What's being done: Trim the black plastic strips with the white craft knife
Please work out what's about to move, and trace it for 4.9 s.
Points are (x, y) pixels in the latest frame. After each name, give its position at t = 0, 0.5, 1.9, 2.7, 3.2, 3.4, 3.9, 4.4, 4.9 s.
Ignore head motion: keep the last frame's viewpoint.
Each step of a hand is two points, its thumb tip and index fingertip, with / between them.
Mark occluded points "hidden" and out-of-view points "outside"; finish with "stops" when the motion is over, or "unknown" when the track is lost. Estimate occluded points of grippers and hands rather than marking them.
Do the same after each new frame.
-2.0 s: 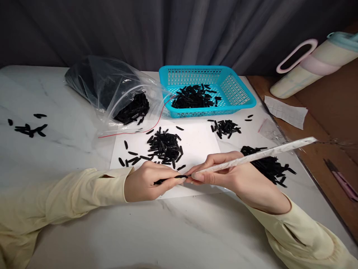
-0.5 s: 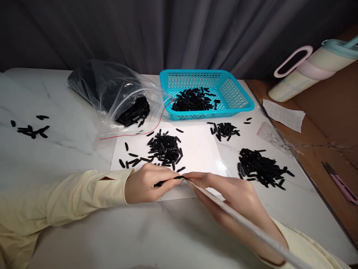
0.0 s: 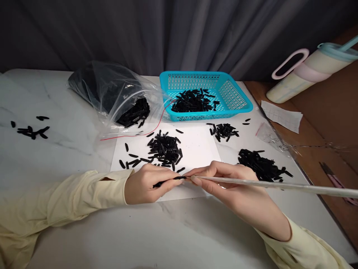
white craft knife: (268, 185) (275, 185) hidden (201, 173) stops
handful of black plastic strips: (159, 184) (160, 182) (180, 161) (171, 158) (168, 166) stops
black plastic strip: (180, 177) (180, 176) hidden (191, 155) (191, 160) (189, 160) (190, 160) (190, 163) (190, 164)
left hand: (179, 180)/(184, 183) (180, 178)/(185, 181) (200, 148)/(194, 156) (188, 148)/(187, 156) (191, 160)/(188, 167) (189, 158)/(185, 167) (189, 155)/(183, 165) (189, 158)/(184, 167) (191, 158)/(183, 168)
right hand: (194, 178)/(199, 190) (196, 178)/(199, 185) (190, 172)/(191, 164) (199, 155)/(201, 162) (196, 159)/(202, 167) (195, 161)/(201, 169) (196, 165)/(197, 172) (196, 167)/(197, 173) (197, 167)/(197, 175)

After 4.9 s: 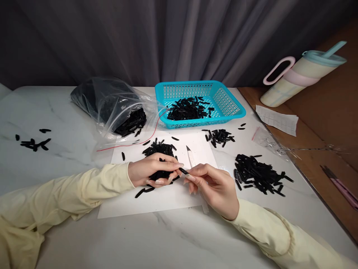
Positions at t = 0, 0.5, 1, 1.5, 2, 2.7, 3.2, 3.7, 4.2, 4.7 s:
black plastic strip: (183, 171) (183, 174) (182, 174) (182, 175) (187, 177) (188, 177) (187, 176) (185, 174) (185, 173) (184, 172)
left hand: (184, 166)/(177, 176) (184, 168)/(177, 176) (185, 164)/(179, 173) (188, 167)/(181, 175) (194, 179)/(183, 177) (185, 173)/(180, 183) (184, 172)/(179, 182) (185, 171)/(177, 178) (184, 168)/(177, 176) (183, 166)/(177, 175)
right hand: (190, 174)/(191, 183) (189, 177)/(190, 185) (181, 183)/(188, 174) (181, 182)/(183, 166) (185, 179)/(190, 178) (189, 181)/(193, 173) (192, 181)/(192, 176) (192, 177)/(190, 177) (190, 178)/(190, 176) (188, 178)/(189, 179)

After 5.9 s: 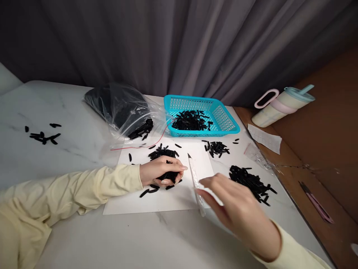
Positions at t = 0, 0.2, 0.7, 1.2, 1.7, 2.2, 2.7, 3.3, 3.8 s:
handful of black plastic strips: (169, 176) (169, 176) (170, 181) (165, 174) (160, 172) (163, 173) (165, 171) (167, 168) (167, 168)
left hand: (187, 168)/(181, 175) (188, 165)/(181, 174) (190, 174)/(183, 180) (186, 168)/(178, 172) (182, 159)/(175, 163) (180, 156)/(180, 161) (181, 177)/(178, 170) (170, 180)/(175, 153) (142, 206)/(153, 157)
right hand: (202, 188)/(204, 190) (171, 187)/(182, 186) (181, 188)/(186, 191) (172, 174)/(185, 177) (165, 173)/(167, 180) (186, 165)/(184, 173) (190, 172)/(185, 174) (187, 187)/(183, 154) (186, 174)/(175, 146)

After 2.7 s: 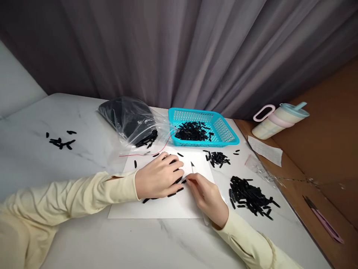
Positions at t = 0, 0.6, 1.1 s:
left hand: (183, 185)/(180, 178) (172, 187)/(178, 161) (145, 212)/(157, 164)
right hand: (192, 180)/(186, 182) (188, 195)/(185, 163) (188, 182)/(177, 154)

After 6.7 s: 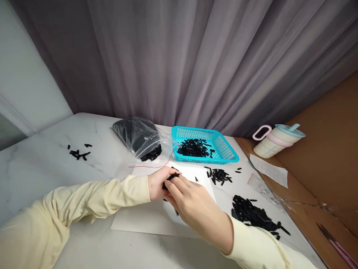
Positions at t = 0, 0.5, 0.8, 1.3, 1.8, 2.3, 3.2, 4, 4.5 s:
handful of black plastic strips: (171, 179) (168, 180) (163, 179) (162, 191) (160, 194) (160, 197) stops
black plastic strip: hidden hidden (176, 187) (176, 200) (174, 204) (174, 204) (176, 202) stops
left hand: (183, 175)/(176, 177) (182, 175)/(179, 175) (171, 173)/(171, 173) (172, 186)/(167, 196) (176, 197)/(170, 203) (175, 198)/(169, 206) (175, 198)/(168, 209) (174, 195)/(165, 207) (174, 199)/(167, 209)
right hand: (168, 192)/(168, 192) (167, 184)/(165, 189) (178, 181)/(174, 189) (177, 205)/(174, 200) (176, 210)/(175, 208) (179, 207)/(178, 203) (180, 199)/(177, 196) (180, 198)/(176, 197) (179, 198)/(175, 199)

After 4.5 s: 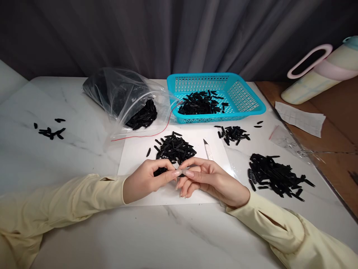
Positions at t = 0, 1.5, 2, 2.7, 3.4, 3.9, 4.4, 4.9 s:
left hand: (179, 172)/(172, 182) (179, 170)/(173, 182) (179, 171)/(174, 183) (178, 167)/(170, 177) (179, 171)/(173, 177) (180, 172)/(176, 177) (181, 175)/(180, 182) (182, 180)/(181, 188)
right hand: (185, 172)/(180, 171) (187, 180)/(182, 167) (185, 177)/(182, 169) (188, 173)/(184, 164) (186, 173)/(182, 173) (188, 173)/(182, 171) (185, 176)/(182, 171) (183, 176)/(174, 175)

